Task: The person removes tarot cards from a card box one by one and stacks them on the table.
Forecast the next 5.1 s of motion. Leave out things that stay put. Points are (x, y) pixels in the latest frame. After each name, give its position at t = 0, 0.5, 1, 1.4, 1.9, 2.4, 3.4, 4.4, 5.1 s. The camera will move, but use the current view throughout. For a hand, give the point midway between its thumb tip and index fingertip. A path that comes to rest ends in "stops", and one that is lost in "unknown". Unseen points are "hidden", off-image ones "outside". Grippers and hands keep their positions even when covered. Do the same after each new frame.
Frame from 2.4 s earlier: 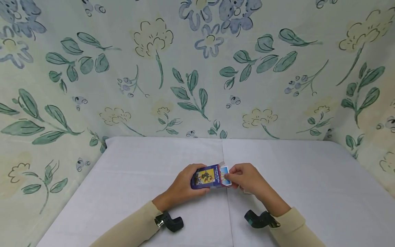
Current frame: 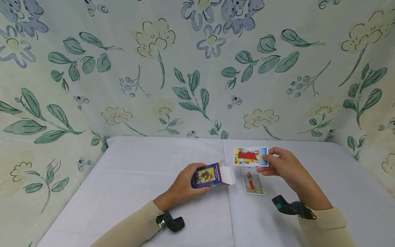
tarot card with red-robed figure and blue sky: (251, 156) (251, 156) (254, 162) (258, 167) (256, 166) (256, 171) (256, 171) (254, 175) (252, 178)
right hand: (267, 157) (266, 159) (268, 157) (267, 156) (267, 159) (266, 165) (263, 165) (261, 170) (260, 174)

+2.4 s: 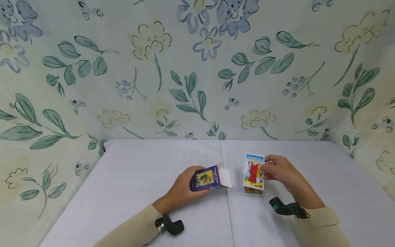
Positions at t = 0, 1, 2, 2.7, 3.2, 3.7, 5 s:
tarot card with red-robed figure and blue sky: (254, 172) (253, 171) (252, 175) (250, 178) stops
right hand: (264, 166) (260, 166) (259, 170) (258, 174) (259, 175) stops

